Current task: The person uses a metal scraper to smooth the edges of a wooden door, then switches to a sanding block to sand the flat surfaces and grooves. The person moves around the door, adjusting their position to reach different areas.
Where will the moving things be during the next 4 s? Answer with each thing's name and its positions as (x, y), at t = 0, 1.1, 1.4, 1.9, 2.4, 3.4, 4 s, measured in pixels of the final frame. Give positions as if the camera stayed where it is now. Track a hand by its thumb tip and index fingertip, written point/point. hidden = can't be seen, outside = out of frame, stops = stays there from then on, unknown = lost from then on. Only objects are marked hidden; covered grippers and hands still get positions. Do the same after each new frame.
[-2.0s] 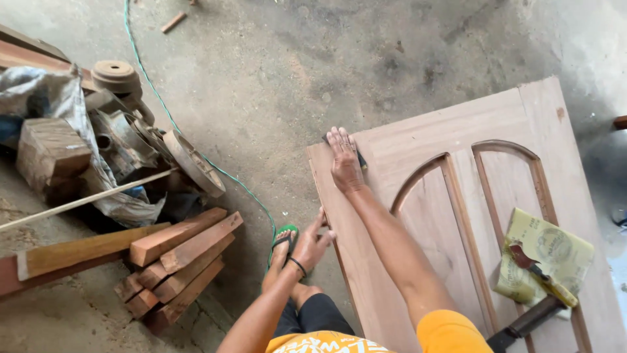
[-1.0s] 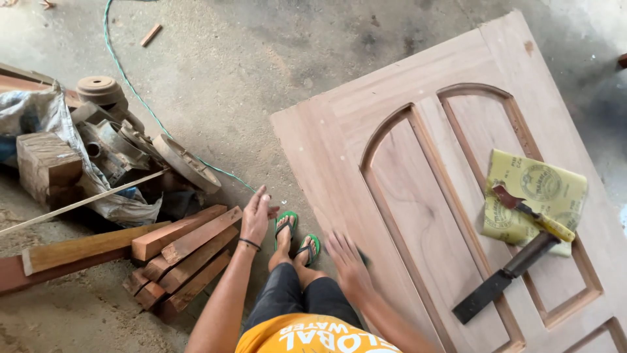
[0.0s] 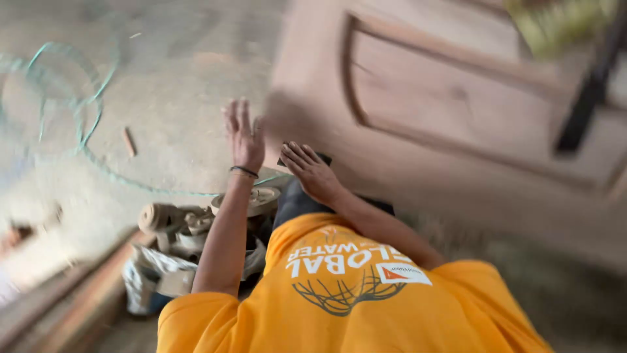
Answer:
dark folded sanding pad: (306, 160) outside (594, 234) (573, 241) (585, 259) (512, 201) (438, 164)
left hand: (259, 118)/(247, 102) (455, 202)/(453, 167) (475, 203)/(478, 171) (505, 212)/(520, 188) (517, 213)/(533, 193) (371, 139)/(372, 135) (280, 100)/(262, 77)
right hand: (296, 169)/(280, 154) (621, 235)/(626, 229) (590, 234)/(604, 215) (569, 234)/(578, 221) (580, 252)/(594, 242) (507, 203)/(517, 179) (429, 152)/(440, 143)

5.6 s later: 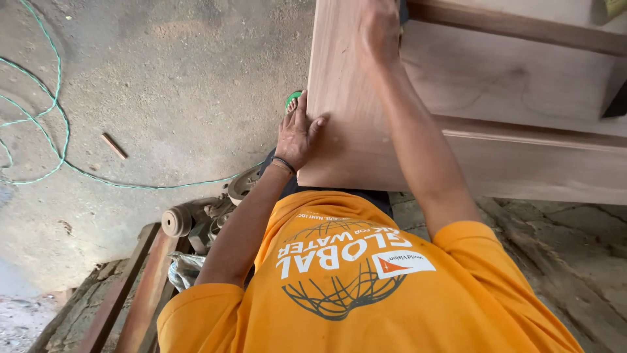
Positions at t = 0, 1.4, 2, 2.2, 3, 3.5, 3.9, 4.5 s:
dark folded sanding pad: (401, 12) outside outside outside outside outside outside outside
left hand: (321, 118)/(303, 89) (295, 106)/(300, 92) (291, 99)/(281, 76) (281, 35)/outside (325, 21)/(305, 1) (317, 51)/(309, 37) stops
right hand: (367, 7)/outside outside outside outside (376, 11)/outside outside outside outside

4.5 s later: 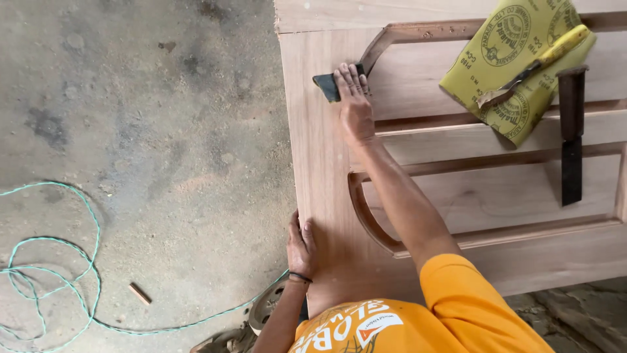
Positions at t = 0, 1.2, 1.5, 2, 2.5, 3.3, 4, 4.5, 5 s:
dark folded sanding pad: (335, 83) (333, 83) (329, 110) (347, 59) (329, 144) (333, 155) (406, 157) (323, 210) (367, 147)
left hand: (305, 226)/(296, 211) (304, 225)/(295, 211) (304, 223)/(294, 210) (305, 223)/(295, 210) (304, 223)/(293, 210) (302, 225)/(291, 212) (303, 229)/(294, 214) (302, 262)/(293, 242) (272, 306)/(273, 289)
right hand: (348, 91)/(342, 67) (334, 101)/(341, 73) (341, 120)/(336, 95) (344, 73)/(360, 48) (341, 150)/(332, 131) (356, 159)/(347, 143) (400, 164)/(403, 146) (331, 212)/(322, 200) (380, 154)/(374, 136)

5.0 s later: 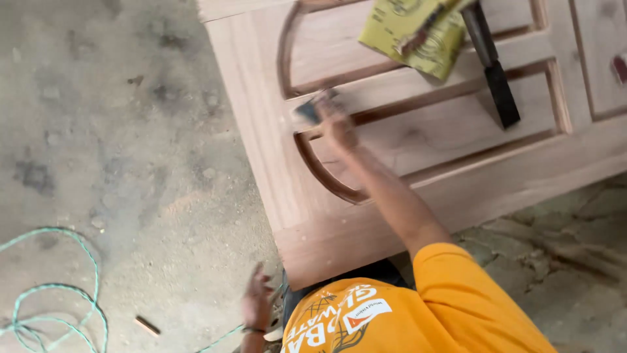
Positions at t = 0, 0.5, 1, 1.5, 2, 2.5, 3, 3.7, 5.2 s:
dark folded sanding pad: (313, 109) (340, 109) (402, 92) (495, 67) (538, 45) (541, 46) (524, 49) (493, 62) (308, 106)
black metal scraper with brown handle: (493, 69) (493, 69) (490, 66) outside (426, 14) (416, 13) (415, 10) outside (304, 90)
left hand: (257, 276)/(257, 264) (405, 99)/(385, 84) (479, 58)/(488, 47) (453, 24)/(437, 12) (422, 35)/(408, 22) (413, 31)/(399, 20) (414, 29)/(400, 18) (428, 31)/(410, 18) (322, 98)/(305, 102)
right hand: (327, 114)/(317, 97) (353, 117)/(353, 93) (447, 84)/(449, 67) (491, 83)/(493, 62) (540, 57)/(538, 39) (540, 60)/(539, 41) (519, 65)/(522, 46) (492, 77)/(500, 55) (319, 105)/(307, 97)

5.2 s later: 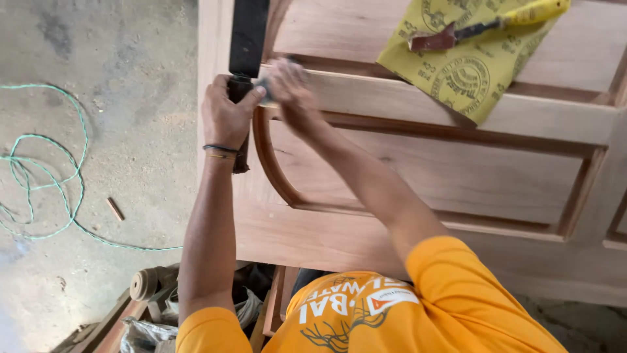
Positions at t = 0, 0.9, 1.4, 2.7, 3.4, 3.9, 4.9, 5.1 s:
dark folded sanding pad: (270, 86) (564, 141) (589, 123) (623, 139) outside outside outside outside
black metal scraper with brown handle: (244, 71) (299, 106) stops
yellow sandpaper sheet: (465, 49) (465, 49) (479, 48) (367, 159) (365, 187) (362, 177) stops
yellow-handled chisel: (490, 25) (490, 25) (490, 27) (388, 165) (386, 187) (383, 183) stops
left hand: (264, 88)/(244, 85) (328, 117)/(303, 106) (457, 49)/(418, 9) (384, 206)/(369, 193) (393, 221)/(348, 210) (503, 158)/(498, 132) (539, 147)/(534, 117) (536, 146)/(530, 117)
right hand: (285, 91)/(272, 77) (553, 155)/(565, 129) (574, 140)/(593, 113) (605, 155)/(626, 127) outside outside outside outside

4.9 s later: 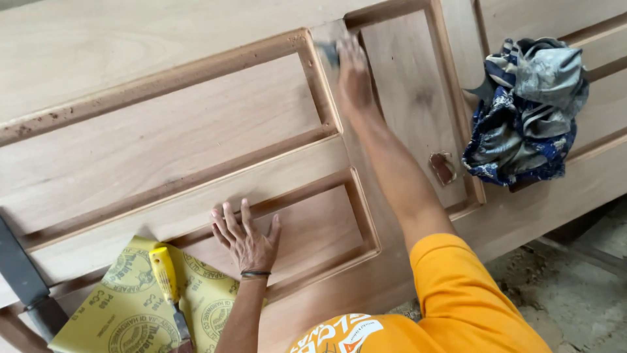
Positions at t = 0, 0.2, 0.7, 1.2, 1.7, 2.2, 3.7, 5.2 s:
dark folded sanding pad: (335, 52) (339, 69) (341, 76) (392, 230) (367, 221) (335, 136) (76, 241) (69, 233)
left hand: (276, 215)/(244, 201) (276, 214)/(245, 200) (278, 215)/(247, 200) (281, 217)/(252, 201) (279, 222)/(248, 205) (232, 218)/(199, 199) outside outside
right hand: (350, 66)/(340, 42) (344, 84)/(346, 60) (355, 94)/(350, 75) (396, 233)/(392, 218) (367, 230)/(369, 214) (341, 157)/(334, 136) (99, 227)/(99, 228) (91, 227)/(60, 229)

